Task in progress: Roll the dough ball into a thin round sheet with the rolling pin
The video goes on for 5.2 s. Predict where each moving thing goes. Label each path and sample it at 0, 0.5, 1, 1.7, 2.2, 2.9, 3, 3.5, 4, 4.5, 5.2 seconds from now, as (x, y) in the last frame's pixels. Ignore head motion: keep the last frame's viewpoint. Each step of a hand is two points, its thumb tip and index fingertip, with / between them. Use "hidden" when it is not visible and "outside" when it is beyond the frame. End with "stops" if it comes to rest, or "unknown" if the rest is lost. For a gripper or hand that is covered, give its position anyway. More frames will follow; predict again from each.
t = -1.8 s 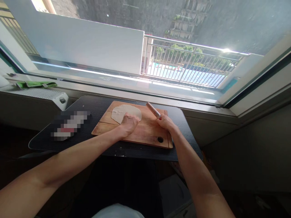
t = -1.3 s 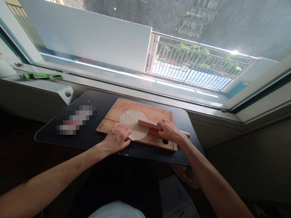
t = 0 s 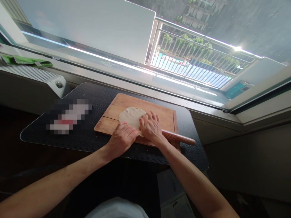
wooden rolling pin: (168, 134) (168, 125) (166, 128) (166, 124) (166, 122) (164, 129) (164, 133) (163, 121) (161, 121) (161, 126) (163, 118)
flat round dough sheet: (134, 122) (135, 122) (132, 123) (130, 123) (129, 121) (134, 125) (132, 126) (134, 125) (133, 126) (131, 127) (133, 129)
left hand: (137, 134)/(139, 134) (135, 135)/(138, 137) (139, 134)/(139, 133) (128, 136)/(134, 137) (139, 130)/(138, 130) (139, 136)/(140, 138) (138, 136)/(139, 138) (136, 137)/(138, 140) (134, 138)/(138, 140) (134, 139)/(137, 141) (127, 112)/(123, 112)
right hand: (141, 116)/(142, 115) (142, 110)/(144, 106) (139, 113)/(140, 108) (137, 113)/(138, 109) (148, 109)/(150, 113) (144, 113)/(145, 108) (141, 115)/(142, 109) (141, 111)/(143, 106) (139, 112)/(142, 106) (138, 117)/(140, 109) (148, 115)/(145, 113)

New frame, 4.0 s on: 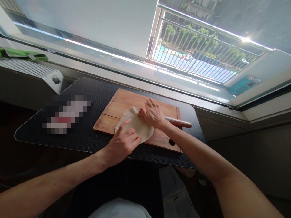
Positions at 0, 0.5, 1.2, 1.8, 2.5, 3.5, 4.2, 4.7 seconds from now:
wooden rolling pin: (165, 119) (165, 125) (167, 117) (164, 117) (175, 132) (175, 122) stops
flat round dough sheet: (135, 125) (133, 126) (135, 127) (136, 126) (138, 121) (140, 119) stops
left hand: (137, 138)/(140, 140) (136, 139)/(140, 141) (129, 110)/(124, 109) (134, 108)/(132, 107) (133, 134)/(136, 132) (130, 122)/(131, 122) (129, 122)/(131, 122) (138, 107)/(135, 108)
right hand: (141, 110)/(144, 103) (140, 115)/(142, 106) (150, 113)/(148, 111) (152, 112)/(150, 110) (148, 114)/(150, 110) (156, 103)/(157, 103) (155, 105)/(155, 106) (160, 100)/(160, 99)

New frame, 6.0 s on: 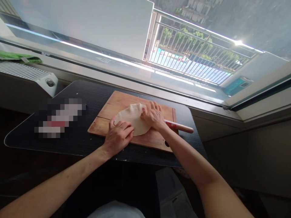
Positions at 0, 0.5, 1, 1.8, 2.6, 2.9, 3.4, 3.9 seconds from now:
wooden rolling pin: (167, 124) (166, 119) (165, 121) (166, 117) (175, 120) (168, 124) (166, 123) (172, 134)
flat round dough sheet: (132, 121) (133, 120) (133, 120) (133, 120) (139, 124) (140, 125) (137, 124) (136, 124)
left hand: (132, 131)/(134, 130) (132, 131)/(134, 130) (131, 130)/(133, 130) (142, 131)/(142, 132) (154, 134)/(152, 134) (128, 114)/(122, 113) (131, 111)/(131, 110) (143, 140)/(140, 139)
right hand: (143, 108)/(145, 104) (145, 106)/(148, 103) (145, 106)/(147, 106) (150, 99)/(150, 99) (167, 118)/(163, 112) (158, 119)/(158, 117) (155, 116)/(159, 116) (151, 121)/(152, 120)

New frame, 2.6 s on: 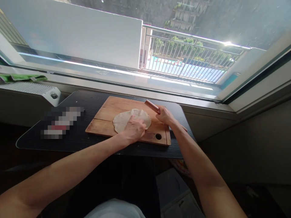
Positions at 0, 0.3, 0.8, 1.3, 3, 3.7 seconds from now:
wooden rolling pin: (165, 116) (160, 120) (157, 119) (162, 128) (160, 125) (160, 120)
left hand: (146, 128)/(144, 130) (122, 114)/(116, 114) (124, 111)/(125, 110) (135, 135)/(133, 134) (134, 129)/(136, 132) (135, 130)/(136, 133)
right hand: (158, 114)/(155, 110) (150, 117)/(150, 115) (147, 114)/(151, 114) (142, 118)/(144, 118) (140, 112)/(141, 111) (142, 107)/(143, 109)

